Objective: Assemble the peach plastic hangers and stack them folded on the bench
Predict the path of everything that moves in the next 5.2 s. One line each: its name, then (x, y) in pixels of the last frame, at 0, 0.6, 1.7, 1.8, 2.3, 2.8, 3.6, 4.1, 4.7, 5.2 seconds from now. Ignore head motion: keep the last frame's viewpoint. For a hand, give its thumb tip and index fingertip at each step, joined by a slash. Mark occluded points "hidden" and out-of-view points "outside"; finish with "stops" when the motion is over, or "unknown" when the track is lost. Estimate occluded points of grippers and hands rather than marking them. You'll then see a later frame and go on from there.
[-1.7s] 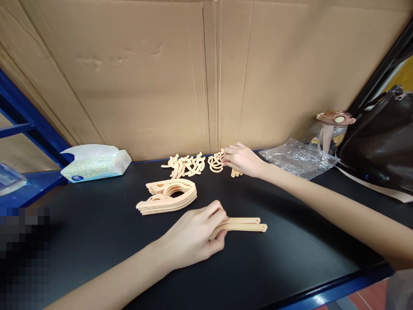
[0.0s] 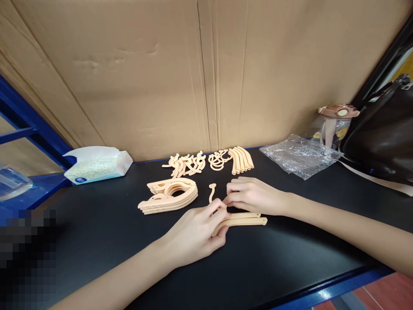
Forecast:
peach forked hanger clip: hidden hidden hidden hidden (188, 151) (203, 162) (203, 166) (203, 164) (203, 161) (203, 156)
right hand: (227, 203)/(226, 205) (228, 203)/(224, 203) (194, 157)/(198, 160) (188, 158)/(195, 161) (186, 149)/(192, 156) (197, 154)/(199, 153) (201, 158)/(203, 154) unknown

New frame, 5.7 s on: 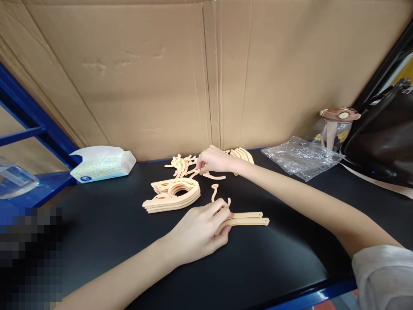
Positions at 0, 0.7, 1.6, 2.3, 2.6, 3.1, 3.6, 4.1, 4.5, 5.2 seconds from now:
peach forked hanger clip: (209, 175) (208, 176) (211, 174) (257, 194) (263, 197) (260, 188) (257, 173) (258, 181) (259, 186) (259, 190)
peach forked hanger clip: (196, 169) (197, 170) (197, 171) (249, 189) (258, 192) stops
right hand: (201, 173)/(201, 174) (201, 172)/(201, 172) (201, 170)/(197, 173) (245, 184)/(242, 184) (250, 187)/(249, 188) (254, 173)/(252, 171) (258, 175)/(259, 170) (262, 176)/(262, 184) (264, 187)/(256, 184) (262, 190)/(258, 190)

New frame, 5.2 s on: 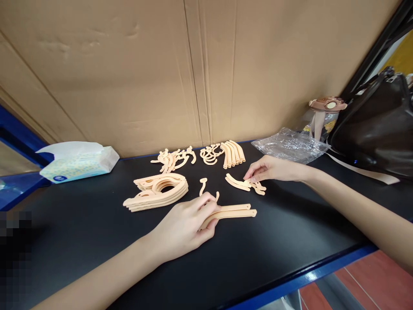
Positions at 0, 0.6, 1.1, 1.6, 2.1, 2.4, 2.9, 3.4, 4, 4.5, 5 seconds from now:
long peach hanger arm: (226, 214) (226, 215) (226, 215) (226, 214) (225, 214) (225, 214) (225, 215) (226, 215) (229, 213) (233, 211) (234, 210)
peach forked hanger clip: (246, 183) (245, 185) (238, 183) stops
peach forked hanger clip: (245, 188) (244, 188) (238, 186) (237, 185) stops
right hand: (249, 183)/(245, 183) (245, 189)/(240, 184) (240, 187)/(234, 185) (239, 184)/(230, 184) (239, 187)/(230, 179) (242, 181)/(230, 176) (234, 205)/(230, 201) (235, 217)/(237, 209) (242, 211)/(245, 210) (241, 203)/(243, 201) (251, 171)/(245, 173)

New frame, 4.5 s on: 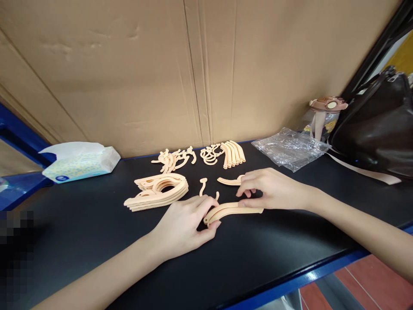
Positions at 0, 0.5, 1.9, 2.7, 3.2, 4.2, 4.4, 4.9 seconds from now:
peach plastic hanger hook: (201, 191) (201, 191) (204, 189) (222, 198) (227, 202) (229, 183) stops
long peach hanger arm: (233, 211) (233, 211) (235, 212) (235, 212) (235, 212) (248, 229) (247, 230) (214, 244)
left hand: (214, 220)/(218, 213) (214, 219)/(218, 214) (208, 200)/(208, 204) (211, 212)/(219, 217) (216, 220)/(221, 225) (219, 221)/(211, 225) (217, 216)/(212, 218) (212, 201)/(212, 205)
right hand: (240, 203)/(243, 201) (250, 171)/(245, 173) (239, 188)/(232, 188) (235, 204)/(217, 197) (233, 209)/(226, 200) (237, 185)/(235, 188) stops

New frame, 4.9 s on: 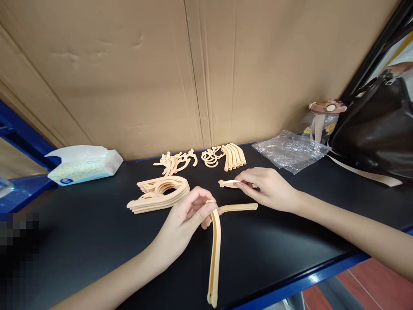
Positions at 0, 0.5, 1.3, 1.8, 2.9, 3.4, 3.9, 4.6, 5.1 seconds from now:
long peach hanger arm: (216, 246) (209, 234) (191, 224) (195, 220) (203, 218) (205, 217) stops
left hand: (214, 203)/(214, 207) (217, 218)/(228, 206) (222, 226)/(219, 223) (214, 217)/(218, 213) (222, 220)/(226, 206) (220, 220)/(230, 208) (216, 219)/(233, 205) (217, 218)/(233, 204) (217, 215)/(228, 202)
right hand: (239, 185)/(237, 188) (239, 184)/(239, 189) (238, 185)/(236, 188) (236, 184)/(234, 186) (232, 187)/(230, 185) (230, 190)/(227, 189) (228, 189)/(228, 189) (229, 188)/(232, 188) (229, 183)/(237, 185)

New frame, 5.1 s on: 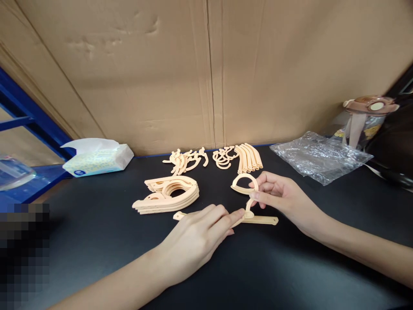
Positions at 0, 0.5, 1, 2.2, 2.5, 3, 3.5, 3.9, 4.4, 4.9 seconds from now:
peach plastic hanger hook: (254, 185) (254, 186) (254, 186) (256, 195) (257, 200) (238, 196) (229, 191) (226, 188) (230, 195) (233, 195)
long peach hanger arm: (214, 225) (213, 224) (212, 224) (209, 226) (208, 234) (212, 238) (203, 251) (201, 250) (200, 255) (201, 258)
long peach hanger arm: (255, 220) (255, 220) (255, 220) (255, 220) (255, 220) (250, 218) (246, 215) (251, 222) (256, 226) (256, 226)
left hand: (231, 229)/(244, 214) (231, 230)/(238, 217) (232, 229)/(238, 218) (233, 230)/(239, 217) (239, 237)/(238, 239) (249, 233)/(238, 240) (233, 214)/(241, 207) (229, 204)/(240, 211) (230, 208)/(245, 221) (236, 215)/(249, 223)
right hand: (248, 192)/(256, 194) (248, 194)/(256, 195) (248, 193)/(255, 195) (247, 208)/(260, 206) (250, 220)/(259, 218) (248, 224)/(243, 222) (249, 215)/(244, 219) (258, 215)/(250, 225) (250, 234)/(253, 229) (251, 232)/(255, 227)

